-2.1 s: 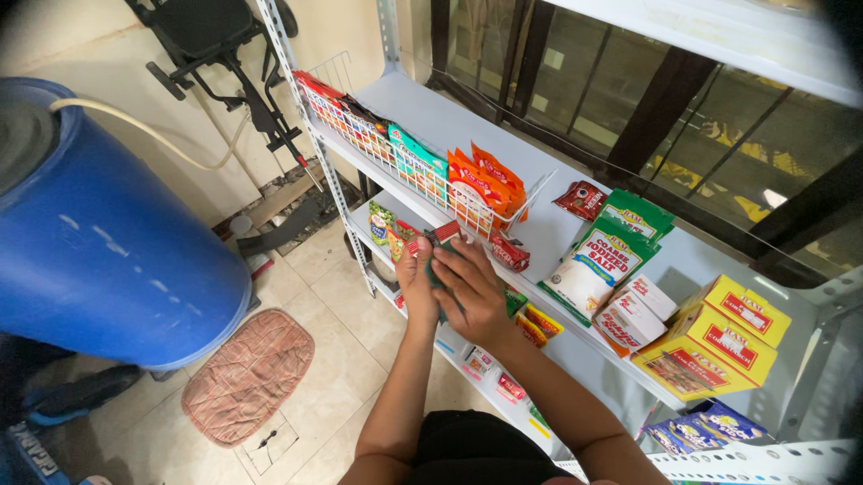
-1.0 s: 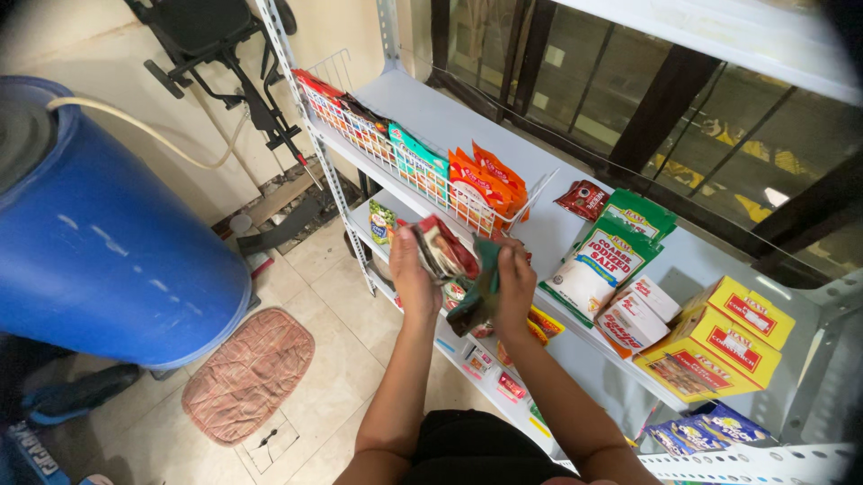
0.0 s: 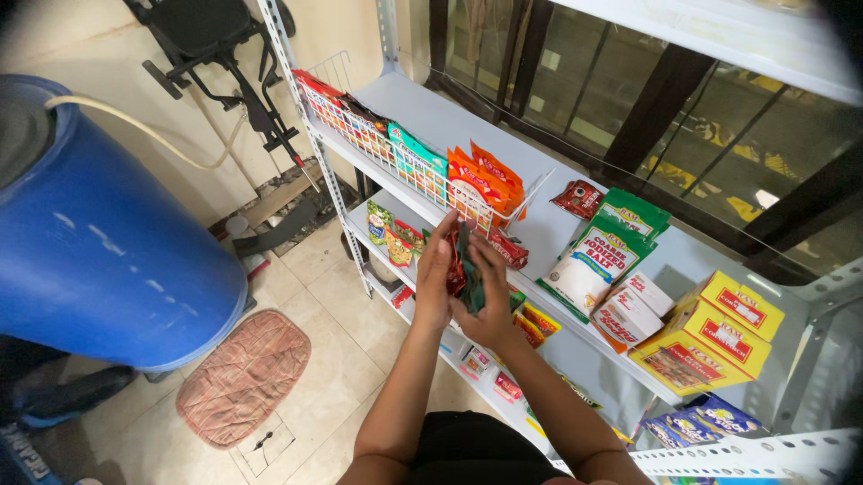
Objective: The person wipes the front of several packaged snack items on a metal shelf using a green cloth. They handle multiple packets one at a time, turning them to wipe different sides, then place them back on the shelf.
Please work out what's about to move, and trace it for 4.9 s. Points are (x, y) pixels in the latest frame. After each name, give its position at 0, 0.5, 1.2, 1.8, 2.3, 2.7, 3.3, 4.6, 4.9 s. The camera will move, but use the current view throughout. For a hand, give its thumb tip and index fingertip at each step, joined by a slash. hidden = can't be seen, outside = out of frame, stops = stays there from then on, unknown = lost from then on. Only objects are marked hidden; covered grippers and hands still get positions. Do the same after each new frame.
green cloth: (469, 269) (479, 247) (475, 240) (471, 259) (478, 256) (469, 301) (476, 276) (438, 276) (431, 275)
red Nescafe packet: (454, 263) (461, 263) (463, 264) (466, 243) (462, 268) (464, 264) (449, 251) (422, 220) (414, 226)
left hand: (441, 242)/(457, 214) (446, 243)/(471, 219) (446, 246)/(474, 220) (441, 250)/(482, 227) (443, 259)/(476, 236) (427, 262)/(462, 228) (410, 252)/(437, 212) (392, 222)/(420, 184) (382, 225)/(412, 190)
right hand: (447, 293)/(470, 247) (478, 261)/(477, 231) (480, 268)/(476, 239) (473, 291)/(469, 266) (480, 291)/(475, 261) (473, 331)/(464, 314) (485, 295)/(477, 276) (426, 260)/(426, 254) (421, 263)/(421, 256)

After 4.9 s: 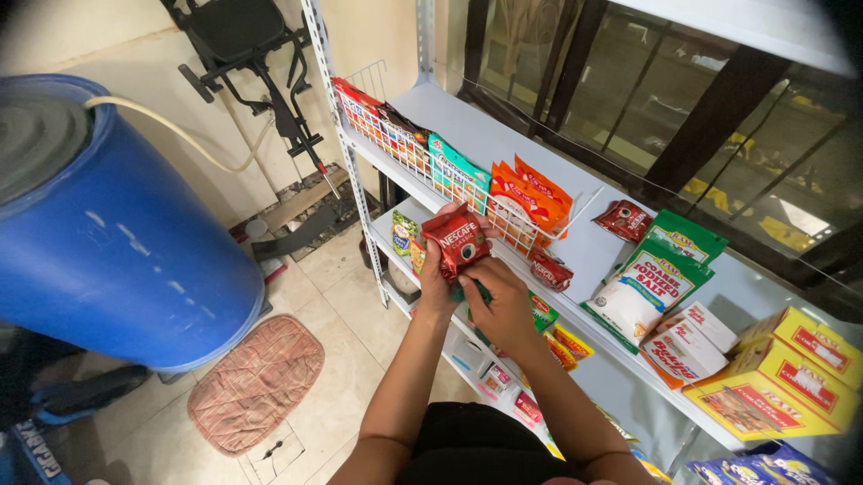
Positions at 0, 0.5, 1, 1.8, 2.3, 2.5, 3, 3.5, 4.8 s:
green cloth: (473, 292) (484, 294) (496, 303) (512, 339) (532, 352) (535, 355) (553, 357) (569, 385) (600, 395)
red Nescafe packet: (457, 241) (469, 250) (479, 271) (519, 283) (549, 276) (563, 278) (591, 284) (641, 270) (603, 262)
left hand: (426, 240)/(455, 204) (448, 261)/(466, 217) (455, 284)/(473, 235) (513, 267)/(518, 243) (531, 251)/(530, 242) (543, 254)/(544, 244) (569, 259)/(569, 251) (602, 242)/(612, 235) (575, 235)/(584, 235)
right hand: (463, 280)/(464, 273) (469, 289)/(472, 279) (458, 304)/(492, 286) (491, 303)/(517, 268) (510, 312)/(511, 297) (513, 314)/(512, 302) (533, 316)/(529, 305) (531, 353)/(522, 323) (555, 365)/(545, 343)

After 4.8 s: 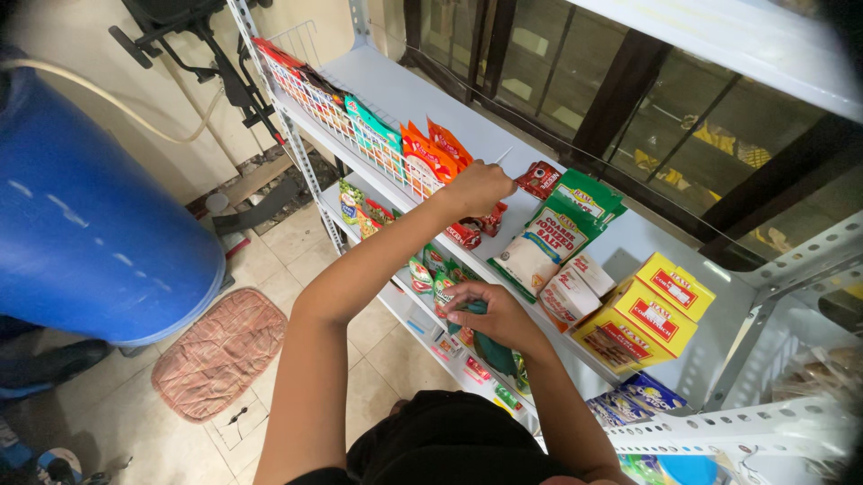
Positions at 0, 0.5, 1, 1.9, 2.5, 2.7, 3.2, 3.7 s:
green cloth: (491, 344) (509, 339) (526, 350) (496, 310) (475, 250) (454, 251) (427, 229) (420, 224)
red Nescafe packet: (538, 179) (538, 179) (549, 182) (505, 122) (441, 232) (436, 239) (417, 251) (413, 255)
left hand: (487, 198)/(496, 199) (529, 179)/(536, 178) (539, 188)/(556, 168) (526, 136)/(500, 110) (421, 213)/(427, 204) (415, 234)/(433, 204) (386, 237)/(422, 211) (376, 243)/(416, 217)
right hand: (451, 317)/(446, 298) (478, 308)/(473, 288) (493, 319)/(489, 302) (497, 264)/(490, 268) (482, 243)/(496, 224) (459, 238)/(470, 228) (424, 248)/(421, 226) (421, 246)/(415, 231)

